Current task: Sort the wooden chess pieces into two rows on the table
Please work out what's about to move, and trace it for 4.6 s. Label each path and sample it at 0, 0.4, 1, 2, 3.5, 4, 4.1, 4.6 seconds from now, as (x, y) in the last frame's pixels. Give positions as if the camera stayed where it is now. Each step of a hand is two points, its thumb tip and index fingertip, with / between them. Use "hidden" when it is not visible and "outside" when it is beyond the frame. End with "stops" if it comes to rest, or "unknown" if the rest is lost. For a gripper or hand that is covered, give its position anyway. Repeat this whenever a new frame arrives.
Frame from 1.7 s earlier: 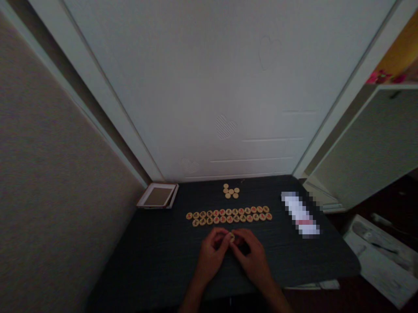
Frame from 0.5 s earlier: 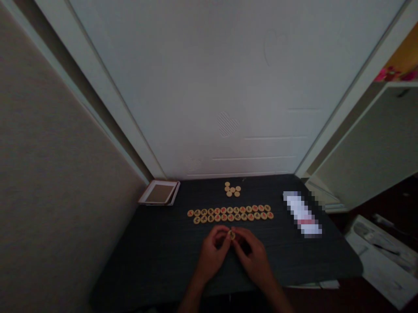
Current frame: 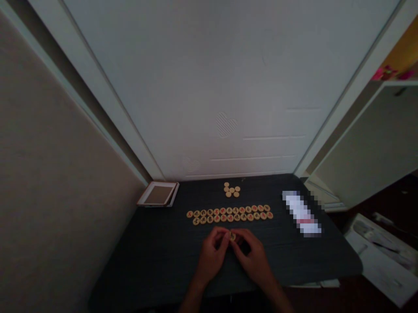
right hand: (233, 242)/(230, 233) (236, 240)/(231, 233) (236, 237)/(235, 236) (237, 238)/(235, 235) (235, 234)/(234, 233) stops

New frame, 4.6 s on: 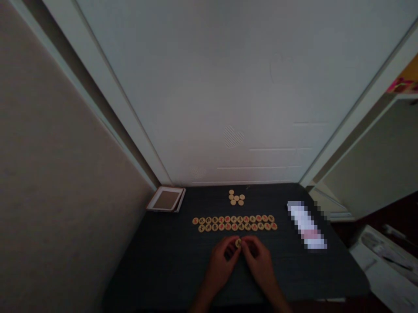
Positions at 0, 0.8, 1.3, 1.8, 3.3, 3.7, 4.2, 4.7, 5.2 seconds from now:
round wooden chess piece with dark character: (238, 243) (238, 244) (238, 243) (236, 242) (194, 229) stops
round wooden chess piece with red character: (231, 192) (231, 192) (231, 192) (231, 192) (231, 192) (231, 192) (231, 192) (231, 191) (222, 193)
left hand: (240, 248)/(241, 239) (241, 249)/(242, 239) (239, 249)/(242, 240) (238, 248)/(239, 238) (195, 233)/(197, 221) (196, 233)/(198, 221) (198, 227)/(199, 212) (227, 196)/(236, 192) (221, 197)/(224, 194)
right hand: (242, 244)/(241, 242) (242, 243)/(241, 243) (240, 244)/(241, 244) (244, 242)/(242, 242) (243, 244)/(241, 245) (243, 245)/(241, 245) (243, 244)/(240, 245) (257, 239)/(253, 237) (254, 239)/(251, 238)

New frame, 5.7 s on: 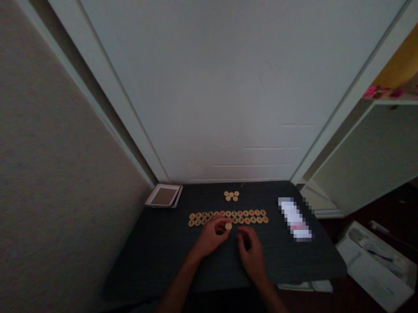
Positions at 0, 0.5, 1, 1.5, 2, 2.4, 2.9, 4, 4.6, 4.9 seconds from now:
round wooden chess piece with red character: (229, 226) (229, 236) (231, 236) stops
left hand: (230, 230)/(232, 223) (232, 240)/(231, 236) (231, 237)/(232, 237) (229, 235)/(233, 233) (230, 235)/(231, 235) (231, 237)/(234, 235) (232, 236)/(232, 236) (230, 235)/(229, 236) (231, 237)/(232, 233) (232, 237)/(233, 232)
right hand: (240, 236)/(239, 230) (234, 243)/(230, 239) (233, 241)/(232, 239) (233, 243)/(230, 237) (232, 240)/(232, 241) (234, 238)/(234, 241) (235, 237)/(235, 235) (230, 243)/(228, 231) (232, 241)/(229, 229) (233, 240)/(230, 229)

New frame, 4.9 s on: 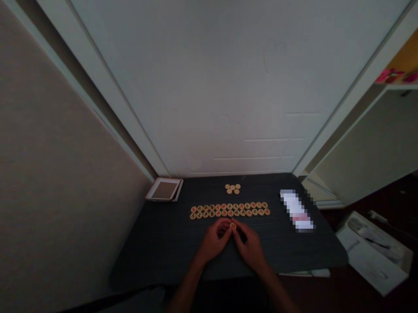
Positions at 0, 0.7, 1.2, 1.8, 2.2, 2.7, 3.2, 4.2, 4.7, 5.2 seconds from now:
round wooden chess piece with red character: (233, 226) (233, 226) (234, 229) (233, 229) (232, 228) (231, 228) (231, 228) (217, 216) (185, 210) (186, 210)
left hand: (233, 229)/(234, 224) (235, 231)/(236, 226) (236, 232)/(236, 228) (236, 232)/(237, 228) (234, 231)/(234, 226) (233, 230)/(232, 226) (233, 231)/(233, 227) (217, 217)/(216, 215) (186, 209)/(186, 208) (187, 209)/(186, 208)
right hand: (235, 232)/(231, 221) (237, 229)/(233, 225) (237, 228)/(234, 228) (239, 228)/(239, 229) (239, 228)/(240, 231) (240, 228)/(239, 233) (236, 231)/(237, 232) stops

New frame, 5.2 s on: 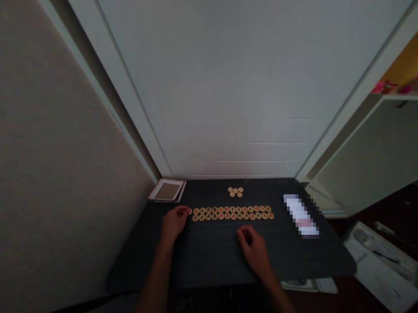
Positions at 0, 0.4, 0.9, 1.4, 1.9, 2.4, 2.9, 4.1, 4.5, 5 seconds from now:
round wooden chess piece with red character: (231, 190) (231, 190) (231, 190) (228, 188) (237, 220) (236, 232) stops
left hand: (189, 210)/(189, 210) (188, 209)/(187, 210) (219, 193)/(219, 189) (228, 188)/(231, 187) (237, 222)/(240, 216) (236, 234)/(238, 231) (236, 233)/(238, 232) (237, 234)/(237, 229) (237, 234)/(236, 230) (235, 231)/(236, 231)
right hand: (239, 232)/(238, 236) (240, 233)/(238, 235) (244, 229)/(242, 232) (246, 227)/(243, 231) (246, 229)/(244, 223) (239, 236)/(236, 231) (236, 237)/(236, 233) (238, 236)/(234, 227) stops

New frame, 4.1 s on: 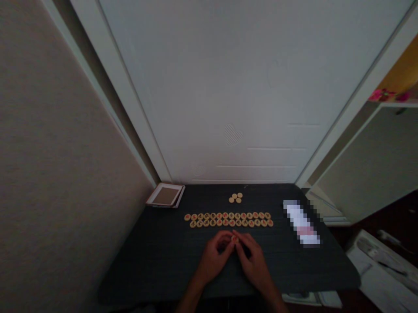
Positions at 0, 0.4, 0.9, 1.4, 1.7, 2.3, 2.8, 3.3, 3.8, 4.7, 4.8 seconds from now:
round wooden chess piece with red character: (234, 238) (234, 237) (235, 238) (234, 237) (235, 237) (235, 236) (236, 237) (236, 238) (235, 239) (211, 228) (194, 225)
left hand: (235, 242)/(236, 236) (236, 242)/(234, 237) (234, 238)/(234, 238) (235, 241)/(235, 237) (235, 241)/(236, 236) (234, 240)/(236, 234) (236, 243)/(239, 237) (237, 244)/(239, 239) (238, 243)/(238, 238) (210, 230)/(209, 228) (195, 227)/(193, 224)

